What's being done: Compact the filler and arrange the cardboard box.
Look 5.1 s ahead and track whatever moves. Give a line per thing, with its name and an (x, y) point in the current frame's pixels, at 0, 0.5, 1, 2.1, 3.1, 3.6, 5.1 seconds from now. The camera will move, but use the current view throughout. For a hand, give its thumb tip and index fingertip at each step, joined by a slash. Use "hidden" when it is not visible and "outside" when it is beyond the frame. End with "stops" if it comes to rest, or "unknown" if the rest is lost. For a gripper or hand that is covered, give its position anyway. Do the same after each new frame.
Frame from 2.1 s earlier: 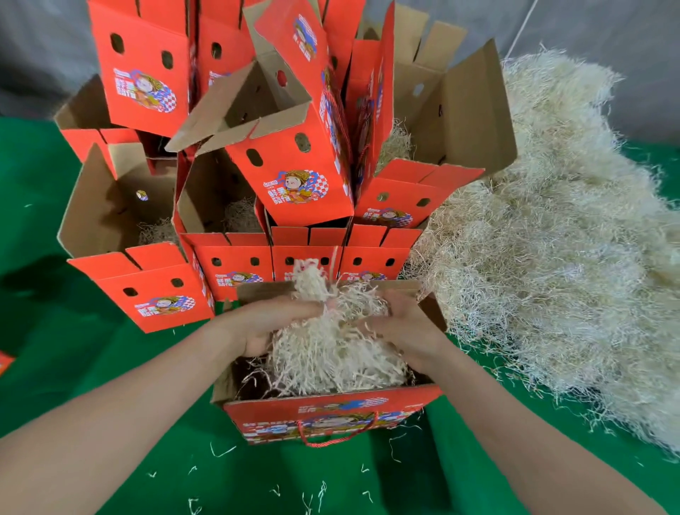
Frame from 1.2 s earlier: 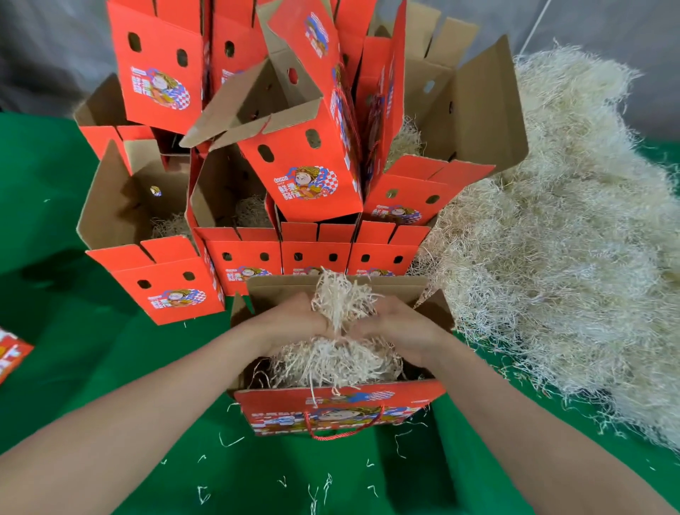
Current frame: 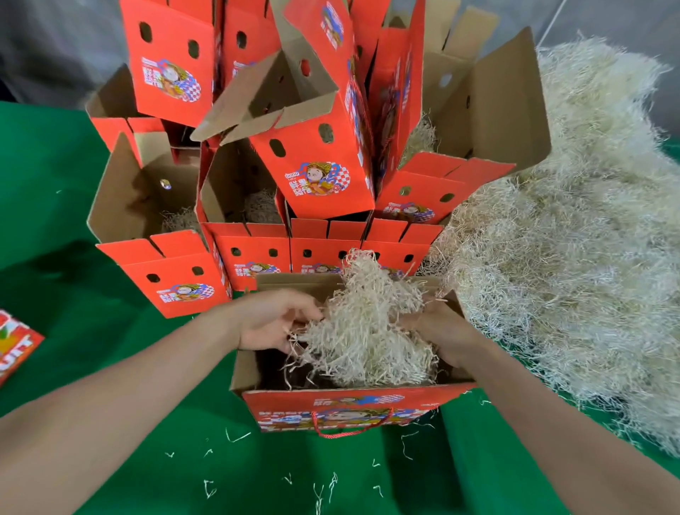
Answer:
clump of shredded paper filler: (367, 327) (356, 329) (360, 341) (372, 336) (354, 341) (354, 339) (350, 382)
left hand: (328, 321)/(328, 316) (301, 330)/(290, 291) (339, 326)/(359, 311) (301, 316)/(314, 299) (360, 352)/(326, 306) (328, 346)/(315, 307) (322, 382)/(323, 380)
right hand: (384, 317)/(393, 310) (405, 334)/(416, 309) (365, 323)/(378, 319) (414, 305)/(411, 319) (369, 329)/(380, 312) (389, 318)/(384, 318) (375, 375)/(362, 372)

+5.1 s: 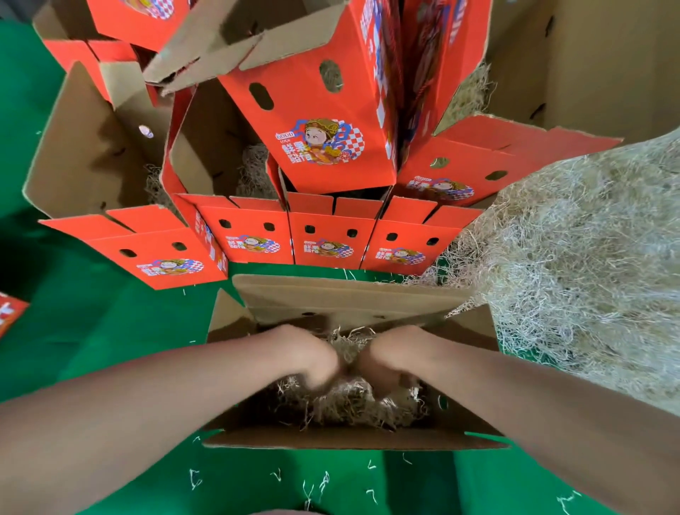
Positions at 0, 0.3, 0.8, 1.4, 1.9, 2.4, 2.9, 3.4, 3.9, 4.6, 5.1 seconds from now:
clump of shredded paper filler: (348, 388) (333, 378) (325, 381) (329, 389) (334, 381) (336, 382) (334, 362) (339, 386) (342, 392) (327, 381) (337, 385)
left hand: (316, 389)/(319, 381) (270, 388)/(272, 376) (263, 403)/(265, 389) (280, 385)/(280, 372) (273, 411)/(291, 391) (271, 398)/(271, 390) (269, 376)/(276, 370) (268, 392)/(277, 377) (291, 364)/(299, 352) (251, 409)/(251, 403) (291, 372)/(294, 376)
right hand: (378, 385)/(364, 374) (393, 395)/(370, 384) (381, 403)/(375, 393) (342, 372)/(336, 376) (384, 393)/(376, 386) (390, 374)/(383, 367) (311, 401)/(305, 390) (319, 391)/(293, 402) (343, 357)/(330, 367) (374, 411)/(351, 412) (374, 370)/(375, 369)

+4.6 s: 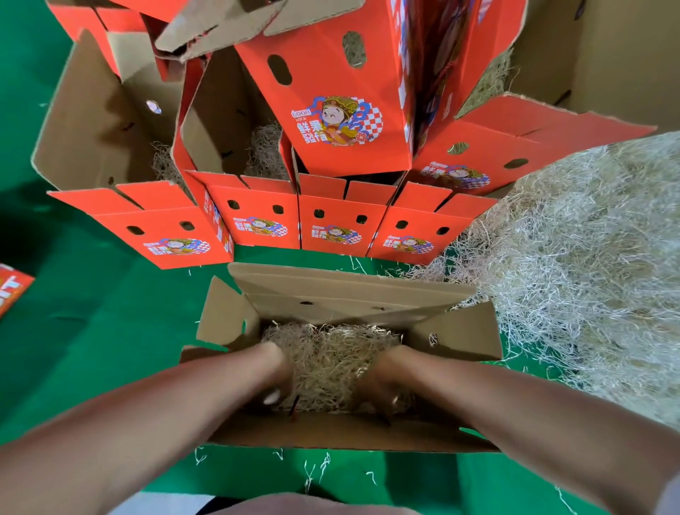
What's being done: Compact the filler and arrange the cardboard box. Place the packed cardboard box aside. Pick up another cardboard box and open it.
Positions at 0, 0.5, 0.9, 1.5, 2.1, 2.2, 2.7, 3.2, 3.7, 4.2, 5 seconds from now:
red cardboard fruit box: (345, 361) (345, 361) (345, 361) (311, 366) (174, 353) (114, 330) outside outside outside (14, 27) (11, 34)
clump of shredded paper filler: (331, 366) (342, 370) (343, 376) (355, 375) (355, 375) (355, 375) (355, 375) hidden hidden hidden hidden
red cardboard fruit box: (12, 287) (12, 287) (12, 287) (12, 287) (12, 287) (12, 287) (12, 287) (12, 287) (12, 287) (12, 287) outside
left hand: (257, 390)/(256, 385) (297, 356)/(299, 360) (312, 347)/(303, 356) (308, 351)/(273, 376) (96, 328)/(103, 320) outside unknown
right hand: (377, 396)/(355, 397) (379, 357)/(379, 356) (385, 347)/(379, 345) (379, 264)/(411, 282) (300, 201)/(336, 224) (291, 145)/(334, 175) outside outside unknown

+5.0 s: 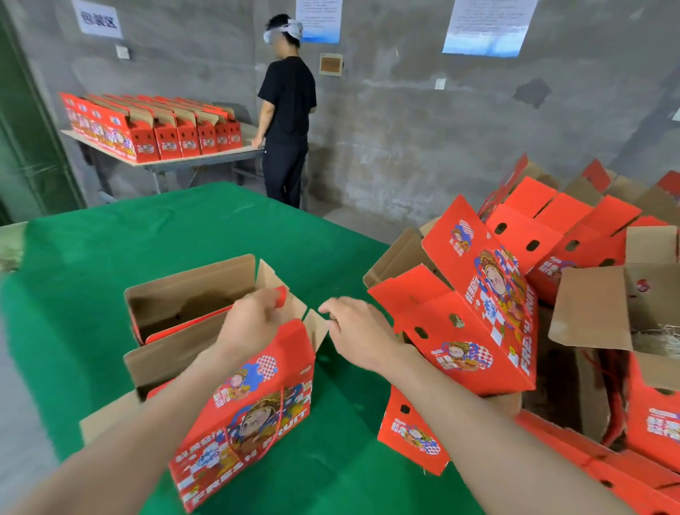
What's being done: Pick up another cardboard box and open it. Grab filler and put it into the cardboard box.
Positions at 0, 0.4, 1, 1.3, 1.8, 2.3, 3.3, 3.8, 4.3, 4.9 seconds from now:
red cardboard fruit box: (228, 404) (209, 397) (219, 427) (225, 429) outside outside outside stops
left hand: (278, 309)/(285, 309) (235, 387)/(230, 382) (217, 370)/(226, 369) (224, 368)/(219, 322) (365, 413)/(371, 405) outside outside outside outside outside
right hand: (331, 317)/(324, 308) (295, 354)/(277, 326) (319, 386)/(319, 344) (347, 408)/(335, 391) outside/(457, 456) outside outside outside outside outside

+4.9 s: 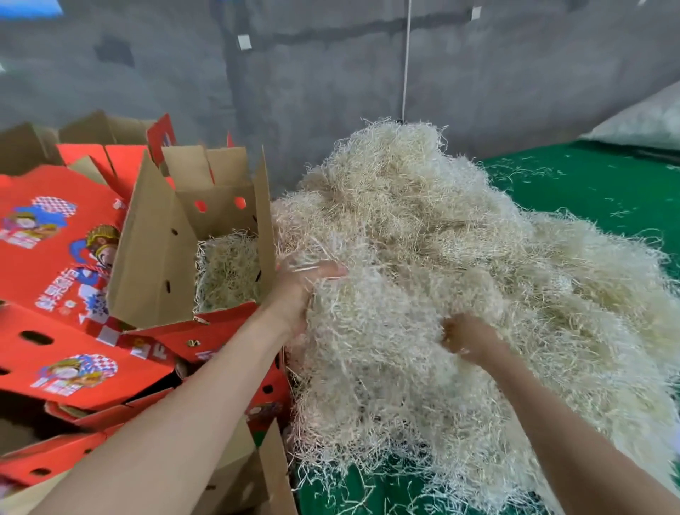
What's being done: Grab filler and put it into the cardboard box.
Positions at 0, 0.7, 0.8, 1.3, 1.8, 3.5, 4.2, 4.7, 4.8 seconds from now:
clump of shredded paper filler: (367, 313) (361, 266) (373, 269) (392, 266) (387, 256) (368, 232) (307, 165) (210, 366) (191, 405)
left hand: (357, 273)/(332, 261) (342, 225)/(342, 227) (363, 243)/(343, 220) (378, 262)/(372, 219) (307, 201)/(300, 162) (375, 231)/(372, 220) (303, 150)/(301, 147) unknown
right hand: (443, 334)/(446, 334) (402, 323)/(409, 317) (416, 292)/(411, 293) (400, 285)/(407, 255) (471, 333)/(469, 319) (376, 283)/(369, 293) (435, 312)/(429, 319) (177, 342)/(181, 345) (100, 469)/(99, 473)

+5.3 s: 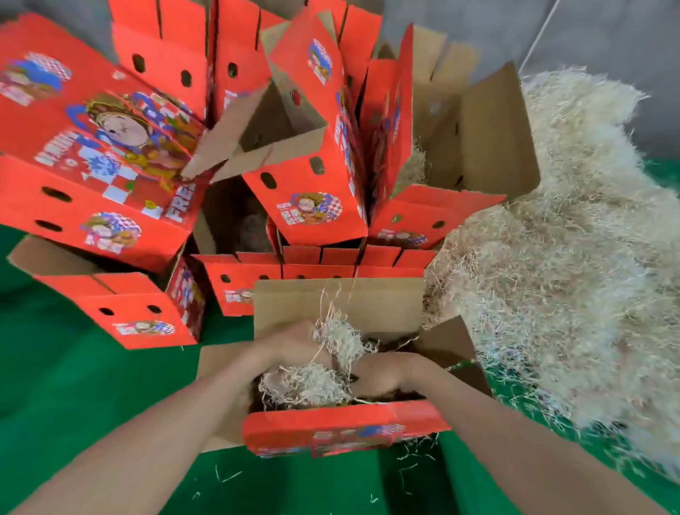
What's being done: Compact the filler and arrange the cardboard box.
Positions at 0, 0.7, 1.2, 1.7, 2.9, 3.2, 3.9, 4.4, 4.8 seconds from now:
clump of shredded paper filler: (317, 366) (327, 390) (347, 395) (356, 379) (359, 370) (366, 383) (373, 372) (375, 375) (376, 387)
left hand: (332, 366)/(326, 348) (342, 350)/(322, 364) (347, 350)/(296, 341) (312, 369)/(286, 329) (341, 381)/(314, 347) (350, 394)/(346, 359) (319, 355)/(305, 348) (363, 356)/(345, 351) (334, 388)/(324, 357)
right hand: (351, 382)/(366, 393) (343, 368)/(339, 350) (360, 383)/(353, 354) (429, 383)/(415, 353) (402, 390)/(407, 346) (398, 384)/(388, 370) (432, 379)/(442, 352) (395, 379)/(410, 342) (401, 376)/(420, 342)

